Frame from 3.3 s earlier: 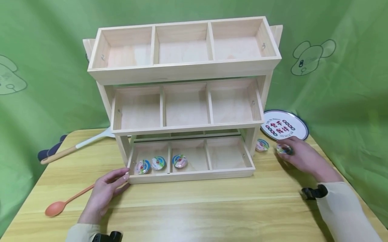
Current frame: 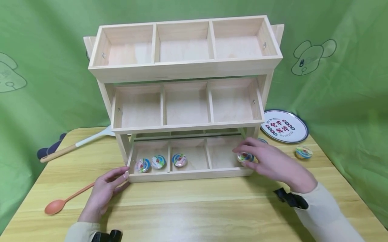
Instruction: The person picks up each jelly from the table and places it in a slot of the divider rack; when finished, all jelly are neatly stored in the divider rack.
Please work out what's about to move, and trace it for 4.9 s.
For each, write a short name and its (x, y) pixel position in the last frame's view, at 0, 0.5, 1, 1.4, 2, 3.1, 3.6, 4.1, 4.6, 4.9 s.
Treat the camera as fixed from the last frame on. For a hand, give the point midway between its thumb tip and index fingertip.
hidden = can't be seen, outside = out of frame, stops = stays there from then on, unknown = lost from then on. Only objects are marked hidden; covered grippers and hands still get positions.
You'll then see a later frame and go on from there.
green and blue lidded jelly cup: (245, 157) (230, 159) (215, 158) (204, 158) (197, 159) stops
right hand: (246, 157) (231, 158) (218, 159) (207, 157) (202, 160) (204, 160) (216, 157) (236, 156) (257, 156) (270, 156)

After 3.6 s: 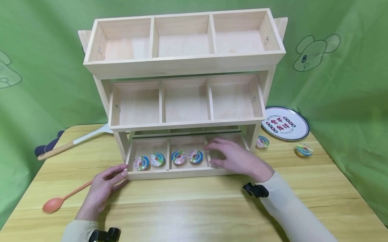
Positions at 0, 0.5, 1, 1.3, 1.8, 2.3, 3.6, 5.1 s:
yellow jelly cup with blue lid: (304, 150) (304, 150) (304, 150) (304, 150) (304, 150) (306, 151) (300, 153) (281, 156)
right hand: (216, 155) (236, 154) (258, 154) (271, 154) (296, 147) (305, 146) (303, 149) (283, 155)

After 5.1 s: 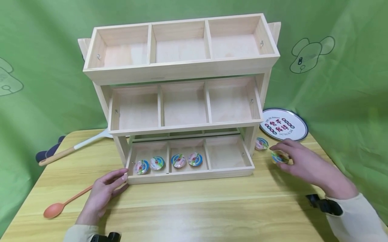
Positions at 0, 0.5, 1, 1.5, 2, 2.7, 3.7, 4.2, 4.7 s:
yellow jelly cup with blue lid: (279, 157) (268, 156) (247, 155) (231, 153) (218, 152) (214, 153) stops
right hand: (282, 156) (270, 155) (250, 154) (236, 153) (224, 153) (219, 153) (238, 153) (257, 152) (270, 149)

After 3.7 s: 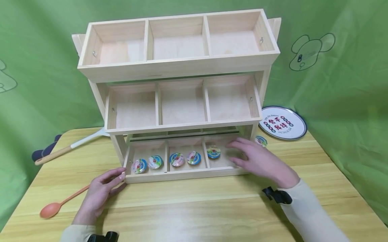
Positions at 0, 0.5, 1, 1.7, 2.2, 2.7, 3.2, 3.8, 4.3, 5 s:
pink jelly cup with blue lid: (261, 141) (261, 141) (261, 141) (260, 142) (260, 143) (265, 145) (270, 150) (272, 156) (270, 158) (257, 157)
right hand: (237, 152) (256, 151) (269, 147) (264, 141) (263, 142) (270, 145) (274, 148) (275, 154) (272, 157) (260, 156)

